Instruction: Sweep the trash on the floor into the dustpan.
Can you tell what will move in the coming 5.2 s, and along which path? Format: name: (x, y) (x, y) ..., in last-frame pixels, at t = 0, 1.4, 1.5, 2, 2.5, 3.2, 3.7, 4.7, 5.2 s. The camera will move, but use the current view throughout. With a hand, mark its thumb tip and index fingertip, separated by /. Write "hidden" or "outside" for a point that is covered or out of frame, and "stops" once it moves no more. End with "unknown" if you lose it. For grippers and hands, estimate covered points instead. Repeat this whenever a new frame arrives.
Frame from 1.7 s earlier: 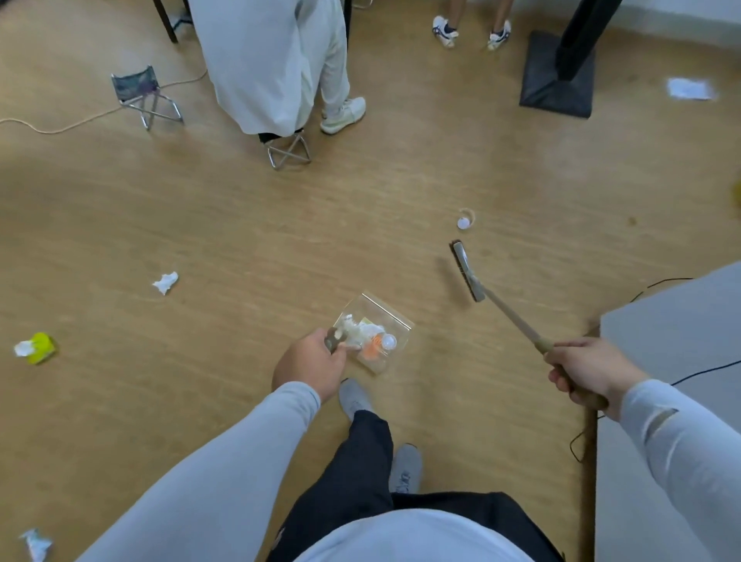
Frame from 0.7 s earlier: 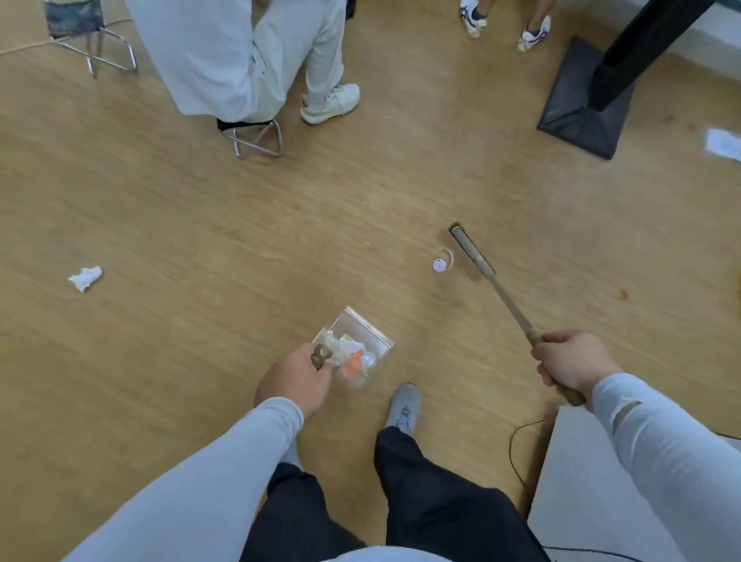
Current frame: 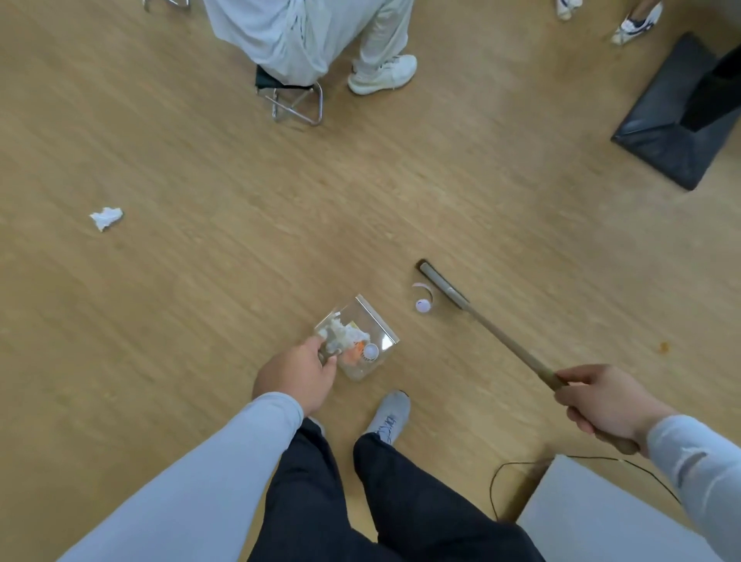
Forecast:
long-handled broom: (500, 336) (403, 363) (393, 362) (213, 301) (16, 238) outside outside outside outside
clear long-handled dustpan: (357, 337) (334, 361) (320, 362) (112, 373) outside outside outside outside outside
white bottle cap with ring: (423, 304) (334, 327) (325, 330) (195, 332) (83, 319) (37, 260) (1, 253) (1, 259) outside
crumpled white tissue: (106, 218) (106, 218) (106, 218) (106, 218) (106, 218) (106, 218) (106, 218) outside outside
orange piece of trash: (353, 353) (330, 383) (317, 386) (126, 398) outside outside outside outside outside
left hand: (331, 350)/(324, 337) (320, 368)/(313, 356) (295, 379)/(288, 359) (71, 407)/(76, 409) outside outside outside outside outside
right hand: (569, 399)/(556, 388) (474, 419)/(463, 404) (474, 419)/(463, 401) (284, 338)/(287, 344) (88, 254)/(90, 255) outside/(7, 98) outside outside outside

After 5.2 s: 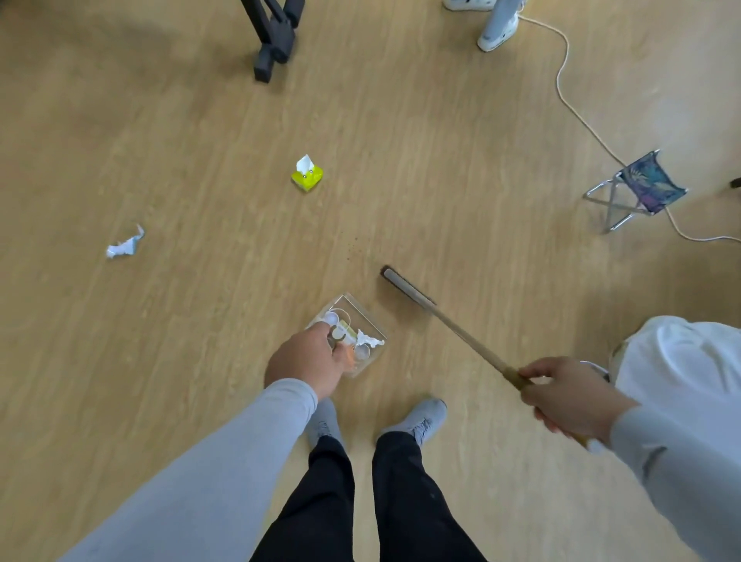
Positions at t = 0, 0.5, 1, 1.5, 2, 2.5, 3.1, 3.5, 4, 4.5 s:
long-handled broom: (468, 340) (425, 356) (418, 291) (420, 161) (379, 70) (327, 63) (336, 69) (328, 104) (312, 67) (213, 35)
clear long-handled dustpan: (348, 334) (346, 343) (297, 328) (295, 221) (287, 146) (271, 135) (275, 128) (269, 137) (267, 142) (159, 131)
white bottle cap with ring: (332, 317) (328, 322) (271, 311) (269, 208) (262, 139) (247, 131) (250, 124) hidden hidden hidden
crumpled white tissue: (368, 340) (357, 348) (309, 336) (310, 223) (298, 147) (281, 136) (288, 133) (284, 144) (280, 149) (177, 136)
yellow tissue pack: (307, 177) (307, 177) (307, 177) (307, 177) (307, 177) (307, 177) (274, 113) (268, 125) (263, 136) (156, 124)
orange piece of trash: (347, 356) (323, 356) (295, 356) (298, 245) (294, 166) (277, 153) (281, 147) (281, 156) (273, 163) (172, 155)
left hand: (338, 337)/(330, 327) (334, 341)/(326, 334) (263, 326)/(258, 329) (264, 228)/(257, 236) (257, 151)/(256, 158) (251, 139)/(247, 149) (252, 131)/(247, 142) (251, 135)/(246, 145) (239, 146)/(238, 156) (118, 144)/(121, 154)
right hand: (529, 395)/(519, 383) (508, 422)/(498, 409) (491, 352)/(484, 345) (478, 201)/(471, 198) (433, 83)/(427, 86) (373, 75)/(364, 81) (400, 64)/(387, 66) (397, 87)/(387, 92) (366, 69)/(363, 75) (275, 42)/(272, 51)

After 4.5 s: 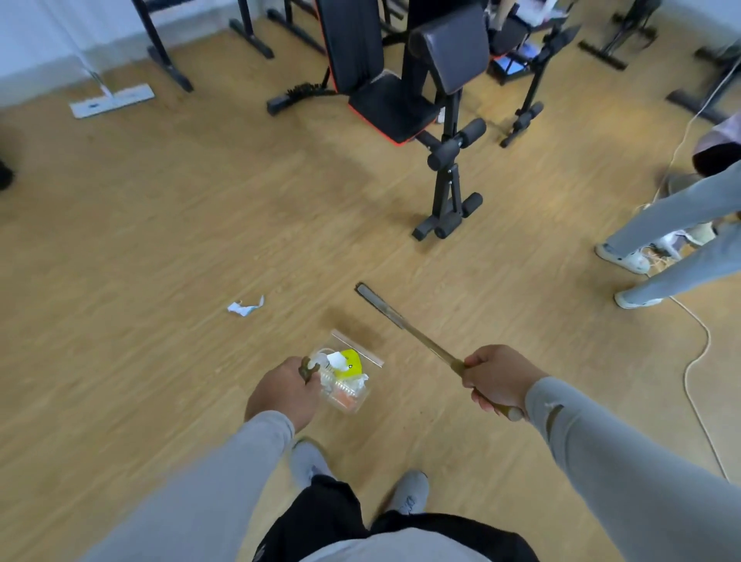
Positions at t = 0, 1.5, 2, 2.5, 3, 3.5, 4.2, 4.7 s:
long-handled broom: (426, 341) (262, 236) (221, 241) (224, 262) (210, 245) (209, 239) (212, 235) (201, 245)
clear long-handled dustpan: (345, 371) (194, 295) (171, 308) (160, 310) (146, 311) (147, 313) (152, 312) (155, 313)
crumpled white tissue: (355, 381) (209, 297) (184, 309) (171, 311) (159, 313) (160, 314) (165, 314) (167, 315)
yellow tissue pack: (346, 364) (191, 288) (169, 301) (157, 306) (146, 305) (147, 306) (152, 307) (154, 307)
twisted white tissue: (243, 308) (243, 308) (243, 308) (152, 288) (142, 266) (147, 257) (143, 267) (144, 265)
orange piece of trash: (343, 395) (201, 312) (177, 324) (165, 327) hidden hidden (161, 328) (162, 329)
left hand: (314, 369)/(310, 374) (157, 314)/(157, 320) (146, 323)/(143, 332) (142, 321)/(141, 327) stops
right hand: (471, 380)/(464, 380) (298, 244)/(297, 248) (255, 256)/(253, 260) (275, 244)/(267, 245) (263, 243)/(256, 250) (256, 247)/(252, 243) (269, 242)/(259, 243) (241, 255)/(239, 259)

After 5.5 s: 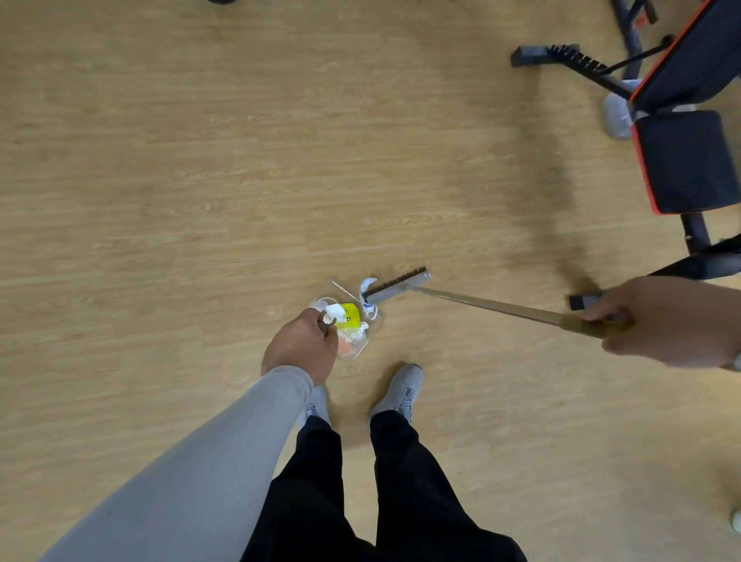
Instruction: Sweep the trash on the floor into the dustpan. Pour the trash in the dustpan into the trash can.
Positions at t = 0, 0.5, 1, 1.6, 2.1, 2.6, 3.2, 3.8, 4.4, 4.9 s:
long-handled broom: (492, 305) (465, 288) (421, 318) (468, 306) (459, 299) (406, 341) (445, 310) (430, 279) (303, 177) outside
clear long-handled dustpan: (347, 321) (348, 321) (349, 321) (344, 320) (345, 321) (348, 322) (347, 324) (308, 309) (59, 174) outside
yellow tissue pack: (347, 315) (347, 315) (347, 314) (346, 320) (345, 322) (349, 332) (348, 331) (317, 315) (75, 179) outside
twisted white tissue: (368, 297) (345, 291) (357, 298) (360, 303) (360, 302) (357, 326) (361, 317) (347, 289) (239, 158) (204, 5)
orange piece of trash: (345, 345) (345, 345) (345, 345) (343, 346) (342, 347) (345, 348) (345, 350) (313, 341) (96, 218) outside
left hand: (327, 323)/(322, 324) (328, 323)/(323, 324) (327, 322)/(321, 323) (326, 321)/(319, 323) (326, 321)/(319, 317) (326, 323)/(319, 322) (326, 325)/(318, 327) (253, 323)/(251, 318) outside outside
right hand: (602, 342)/(577, 320) (556, 334)/(526, 329) (473, 352)/(467, 354) (574, 338)/(542, 334) (534, 339)/(522, 328) (467, 375)/(455, 374) (513, 356)/(502, 349) (485, 330)/(479, 329) (357, 236)/(365, 256) (346, 9)/(351, 2)

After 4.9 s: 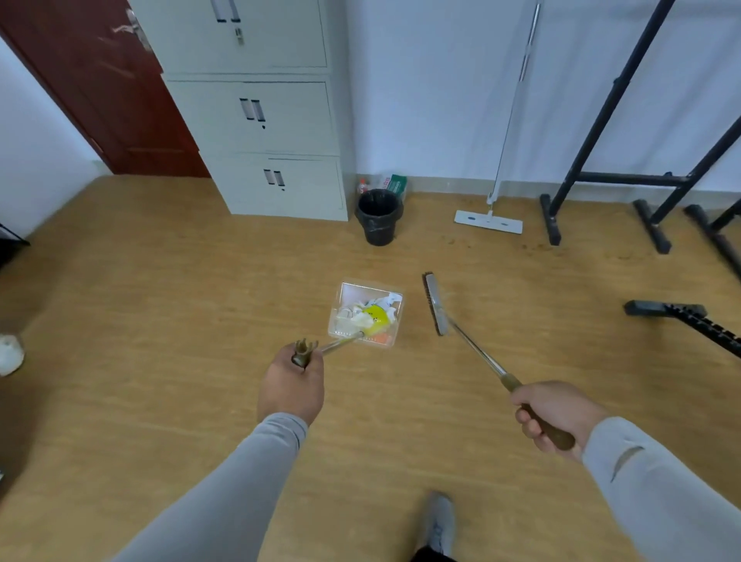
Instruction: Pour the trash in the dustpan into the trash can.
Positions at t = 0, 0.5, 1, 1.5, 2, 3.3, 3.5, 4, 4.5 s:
long-handled broom: (480, 351) (447, 248) (406, 186) (431, 142) (420, 116) (405, 106) stops
clear long-handled dustpan: (367, 315) (363, 222) (334, 169) (366, 126) (361, 94) (364, 88) (363, 90) (367, 93) (368, 99)
yellow tissue pack: (375, 319) (370, 224) (339, 172) (371, 128) (366, 95) (365, 92) (363, 94) (366, 99) (368, 106)
twisted white tissue: (387, 304) (379, 213) (347, 162) (377, 121) (371, 90) (372, 94) (370, 96) (372, 100) (374, 108)
orange piece of trash: (380, 338) (375, 238) (342, 184) (374, 137) (367, 104) (357, 94) (355, 96) (356, 100) (356, 103)
left hand: (313, 348)/(314, 360) (318, 245)/(317, 254) (297, 189)/(296, 195) (329, 140)/(329, 147) (325, 108)/(324, 114) (338, 90)/(337, 89) (343, 91)/(343, 91) (358, 106)/(357, 108) (359, 113)/(360, 114)
right hand: (515, 405)/(523, 411) (473, 284)/(475, 285) (425, 219)/(426, 216) (447, 167)/(448, 166) (435, 136)/(435, 137) (412, 124)/(408, 125) (412, 125)/(408, 127) stops

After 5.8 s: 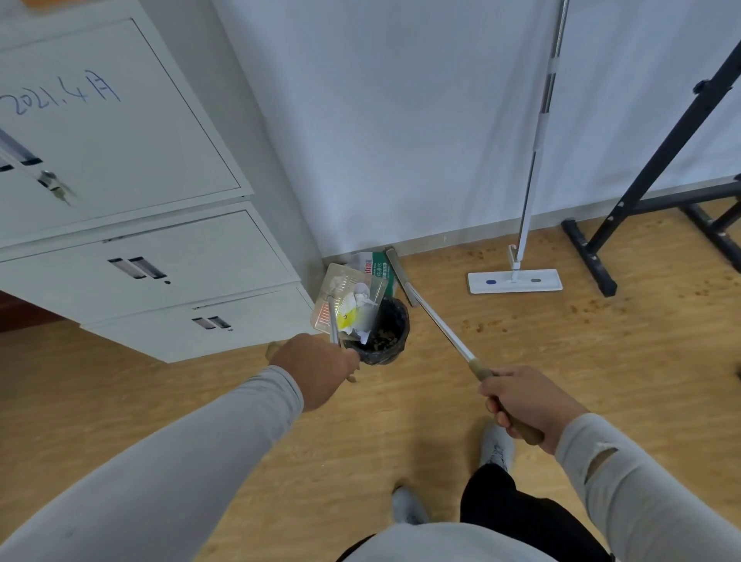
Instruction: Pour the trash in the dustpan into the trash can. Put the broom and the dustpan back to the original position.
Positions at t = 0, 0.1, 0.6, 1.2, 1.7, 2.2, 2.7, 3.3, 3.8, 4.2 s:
long-handled broom: (448, 333) (448, 333) (447, 336) (447, 333) (447, 335) (447, 334) (457, 311) (551, 227) (631, 191) (584, 177)
clear long-handled dustpan: (348, 302) (348, 303) (350, 302) (348, 302) (349, 295) (353, 294) (333, 298) (451, 329) (527, 291) (511, 270)
yellow tissue pack: (347, 316) (347, 317) (361, 323) (372, 342) stops
twisted white tissue: (360, 329) (360, 331) (381, 340) hidden hidden hidden hidden hidden hidden hidden
orange piece of trash: (325, 315) (325, 315) (346, 311) (391, 330) stops
left hand: (324, 361)/(347, 353) (323, 365)/(346, 357) (320, 367)/(343, 359) (326, 369)/(346, 362) (321, 371)/(338, 366) (318, 373)/(338, 367) (324, 325)/(325, 318) (378, 277)/(371, 283) (501, 273)/(479, 278) (495, 259)/(486, 266)
right hand: (481, 390)/(470, 393) (481, 391)/(471, 393) (481, 392)/(471, 397) (479, 392)/(471, 396) (478, 391)/(470, 396) (478, 391)/(470, 393) (497, 361)/(491, 356) (575, 187)/(573, 192) (629, 125)/(632, 124) (586, 136)/(585, 144)

